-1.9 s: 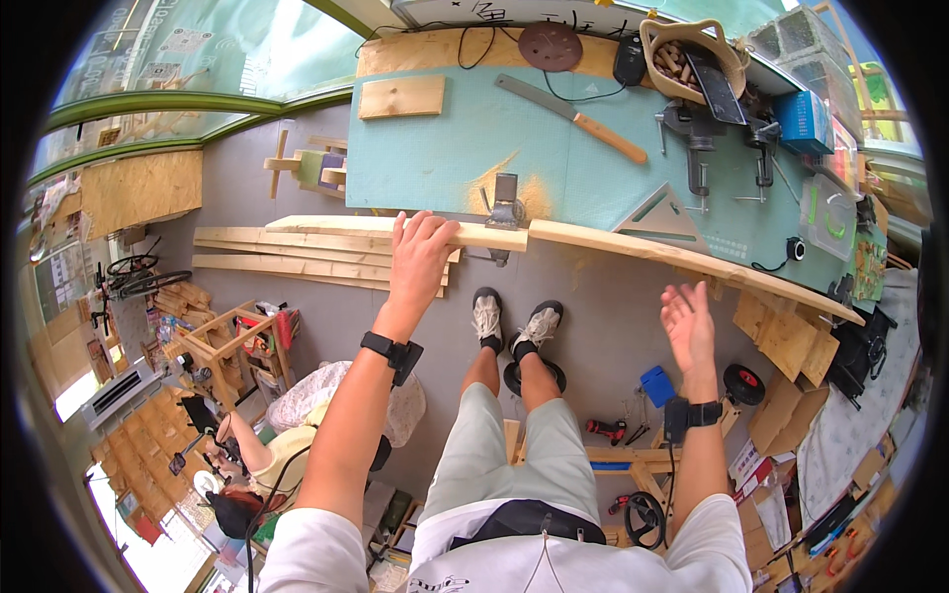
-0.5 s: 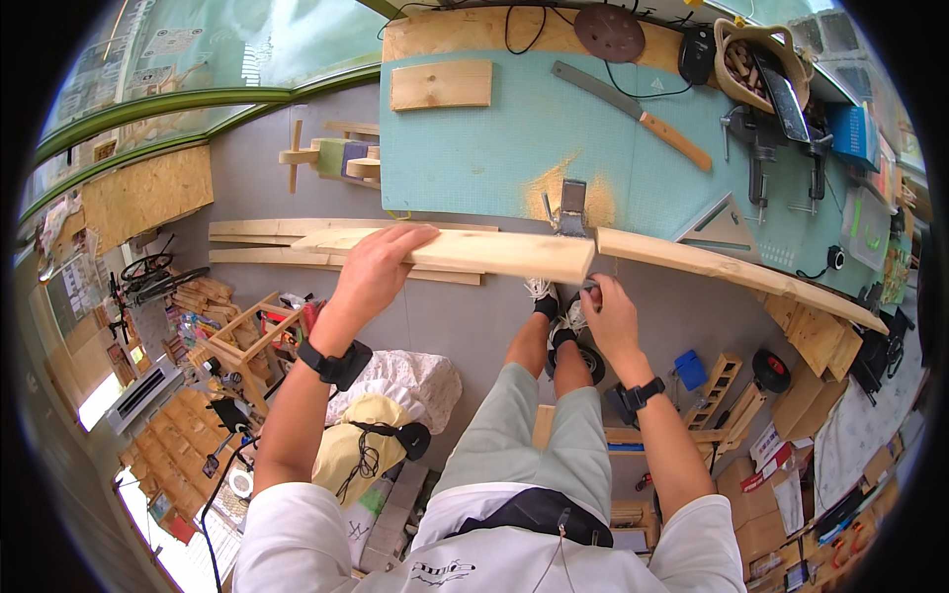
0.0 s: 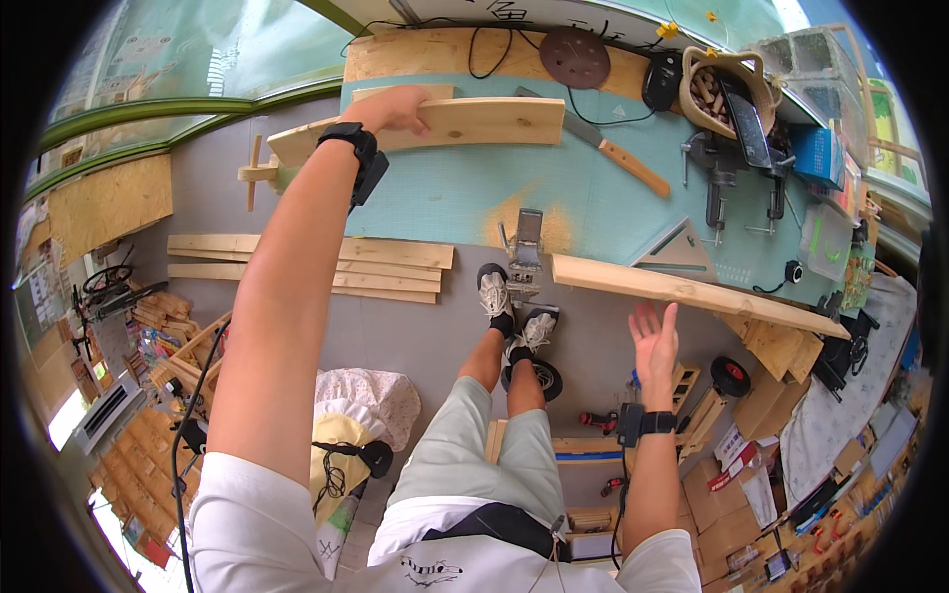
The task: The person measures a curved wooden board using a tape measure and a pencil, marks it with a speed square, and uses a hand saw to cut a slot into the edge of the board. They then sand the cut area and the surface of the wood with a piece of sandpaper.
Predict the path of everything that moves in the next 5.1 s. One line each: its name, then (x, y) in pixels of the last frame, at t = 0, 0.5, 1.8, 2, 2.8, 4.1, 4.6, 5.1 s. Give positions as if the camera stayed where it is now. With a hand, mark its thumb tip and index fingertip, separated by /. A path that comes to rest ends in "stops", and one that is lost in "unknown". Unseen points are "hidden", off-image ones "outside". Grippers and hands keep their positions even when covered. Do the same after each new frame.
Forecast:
shorter wooden board: (415, 122) (439, 117) stops
long wooden board: (709, 295) (723, 297) (728, 239) (740, 219) (754, 228) stops
black tape measure: (793, 271) (793, 271) (793, 271) (793, 271) (717, 312) (796, 242) (799, 239) (809, 244)
left hand: (418, 135)/(422, 109) (573, 293)/(586, 266) (618, 232)/(616, 210) (648, 197)/(636, 180) (688, 295)/(678, 268) (605, 195)/(591, 187) (760, 249)/(779, 216) (746, 245)/(778, 232)
right hand: (670, 305)/(657, 296) (721, 298)/(698, 281) (782, 264)/(771, 253) (773, 266)/(774, 255) (702, 320)/(726, 291) (783, 238)/(788, 228) (790, 236)/(798, 226) (801, 240)/(808, 229)

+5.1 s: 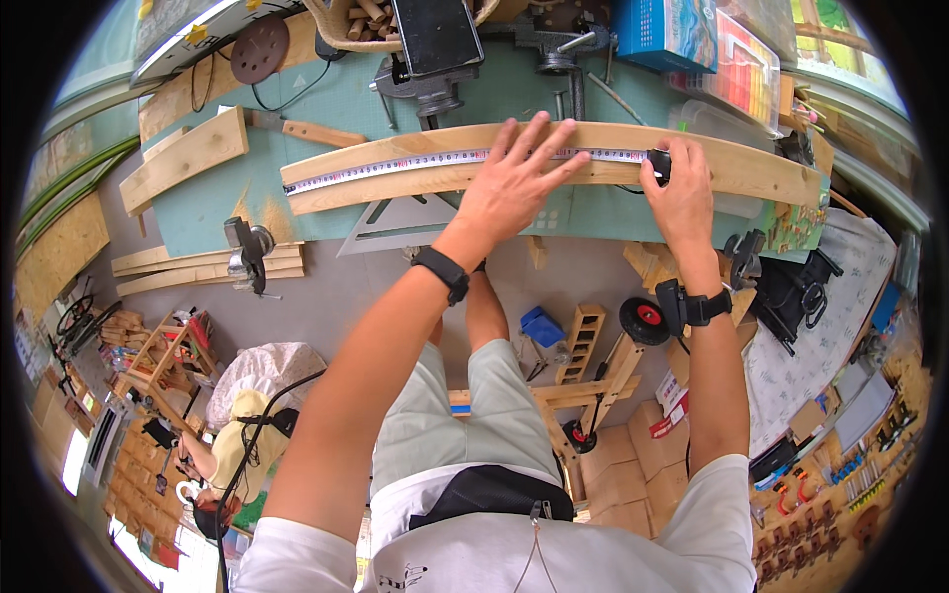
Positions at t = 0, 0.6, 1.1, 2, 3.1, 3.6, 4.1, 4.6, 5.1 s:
black tape measure: (658, 166) (663, 164) (658, 163) (720, 171) (723, 172) (723, 171) (723, 171) (723, 172) (714, 171)
white pencil: (615, 98) (613, 94) (721, 161) (715, 174) (688, 160) (687, 159) (616, 254) hidden hidden
left hand: (539, 179)/(590, 154) (568, 183)/(609, 152) (560, 181)/(604, 151) (563, 179)/(612, 147) (562, 184)/(612, 147) unknown
right hand: (649, 162)/(664, 144) (633, 110)/(641, 101) (684, 165)/(687, 145) (691, 161)/(700, 138) (642, 145)/(638, 148) (642, 143)/(638, 147) (624, 232)/(627, 207) (636, 208)/(644, 191) (699, 169)/(714, 149)

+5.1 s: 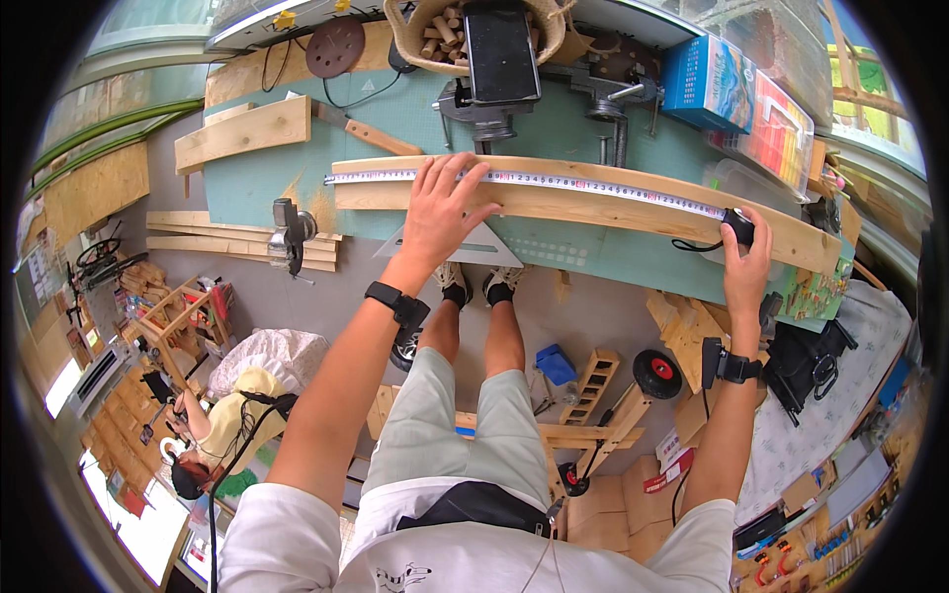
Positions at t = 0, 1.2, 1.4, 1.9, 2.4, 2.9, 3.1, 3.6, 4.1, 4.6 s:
long wooden board: (601, 193) (601, 193) (607, 194) (607, 195) (623, 197) stops
black tape measure: (737, 227) (708, 276) (714, 284) stops
white pencil: hidden hidden hidden hidden (717, 328) (695, 248) (692, 243) (689, 242) (691, 246) (652, 291)
gray triangular speed square: (472, 248) (458, 241) (458, 246) (586, 221) (618, 216) (624, 216) (625, 217) (625, 222) (626, 223) (618, 221)
left hand: (492, 204)/(486, 163) (409, 226)/(405, 215) (412, 227)/(409, 222) (544, 185)/(548, 175) (594, 166)/(597, 158) (601, 168)/(604, 158) (597, 170)/(600, 160) (594, 176)/(599, 167) (597, 179)/(601, 168) (589, 174)/(594, 164)
right hand: (727, 226)/(744, 209) (692, 280)/(708, 271) (647, 228)/(662, 208) (657, 238)/(664, 228) (691, 299)/(689, 284) (676, 219)/(673, 202) (673, 215)/(669, 198) (669, 216)/(667, 199) (670, 221)/(666, 205) (665, 288)/(677, 268)

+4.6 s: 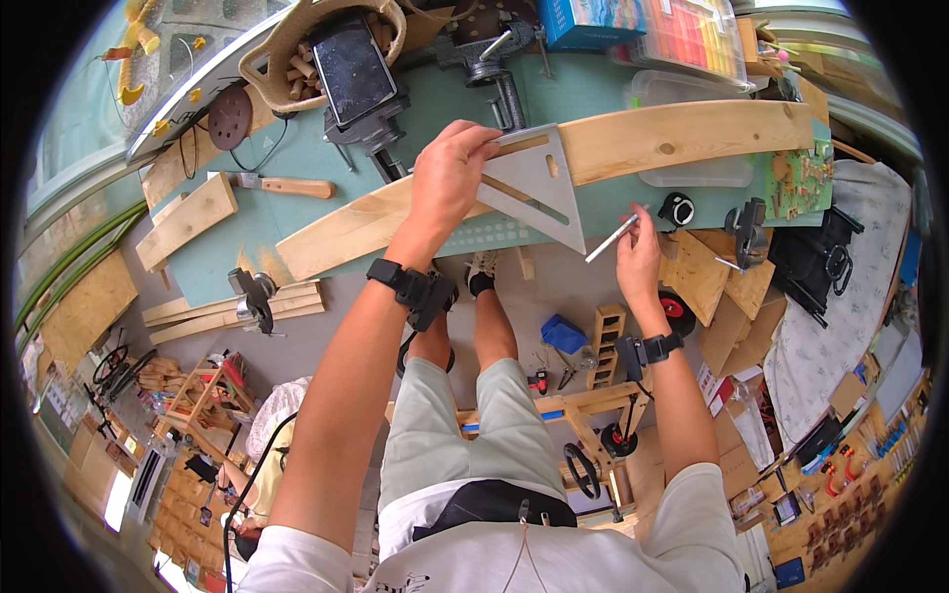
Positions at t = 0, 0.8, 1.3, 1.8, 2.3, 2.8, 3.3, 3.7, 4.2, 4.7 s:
long wooden board: (552, 154) (535, 191) (516, 241) (294, 324) (265, 316) (264, 310) (263, 311) (260, 314) (253, 321) (253, 323)
white pencil: (612, 237) (599, 200) (588, 172) stops
gray triangular speed square: (535, 181) (471, 116) (454, 134) stops
thin metal vise handle: (276, 334) (276, 334) (276, 334) (276, 334) (276, 334) (276, 334) (276, 334) (287, 325) (293, 314) (267, 328)
left hand: (488, 145)/(492, 133) (415, 120)/(410, 107) (403, 264)/(383, 223) (229, 348)/(208, 340) (226, 325)/(219, 316) (233, 318)/(232, 309) (234, 317)/(234, 307) (246, 314)/(247, 301) stops
right hand: (626, 229)/(632, 205) (581, 200)/(576, 188) (611, 254)/(607, 236) (453, 307)/(420, 277) (341, 301)/(331, 297) (334, 295)/(330, 291) (322, 295)/(326, 283) (305, 316)/(305, 309) (306, 300)/(306, 295) (266, 325)/(266, 314)

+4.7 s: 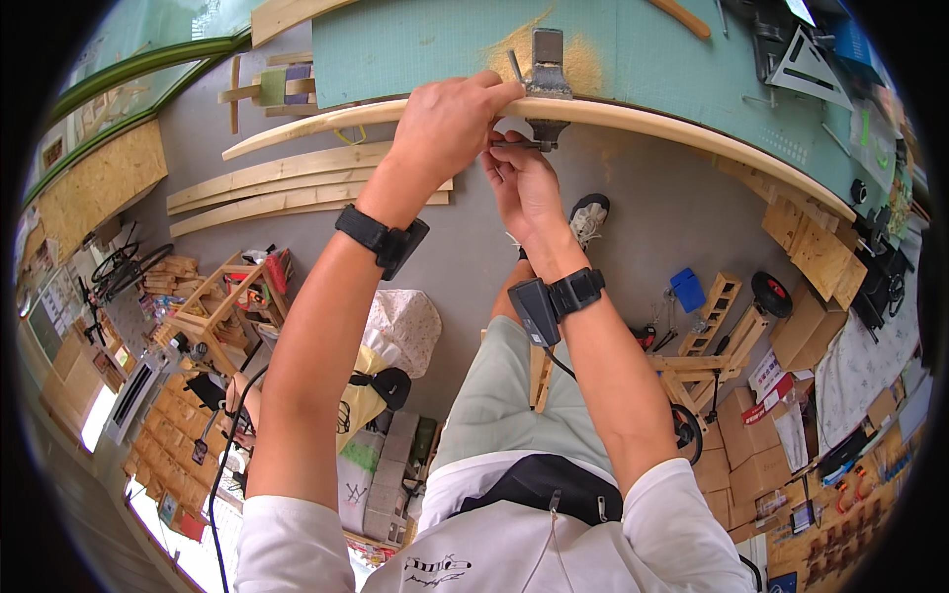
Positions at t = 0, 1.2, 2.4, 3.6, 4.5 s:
hand saw with wooden handle: (664, 6) (721, 18) (601, 167) (594, 217) (596, 216)
thin metal vise handle: (519, 144) (533, 159) stops
left hand: (490, 110)/(510, 95) (485, 121)/(508, 105) (617, 65)/(604, 25) (596, 238)/(589, 237) (597, 244)/(600, 253)
right hand: (503, 145)/(502, 132) (759, 61)/(758, 43) (594, 228)/(611, 185) (580, 268)/(602, 229) (589, 270)/(568, 255)

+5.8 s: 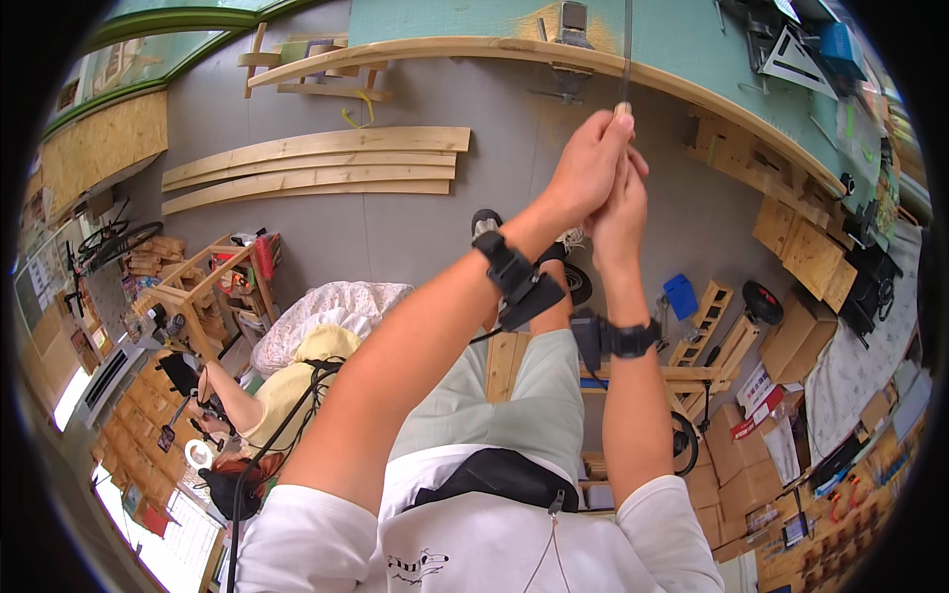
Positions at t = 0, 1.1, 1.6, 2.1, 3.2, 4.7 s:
hand saw with wooden handle: (623, 104) (626, 85) (622, 110) (613, 166) (618, 111) (620, 83)
left hand: (627, 116)/(632, 142) (627, 110)/(631, 138) (623, 126)/(626, 155) (619, 166)/(621, 191) (622, 126)/(623, 154) (619, 113)/(620, 140)
right hand: (616, 153)/(593, 146) (619, 144)/(588, 153) (621, 156)/(587, 162) (617, 193)/(583, 197) (624, 153)/(592, 185) (621, 133)/(588, 159)

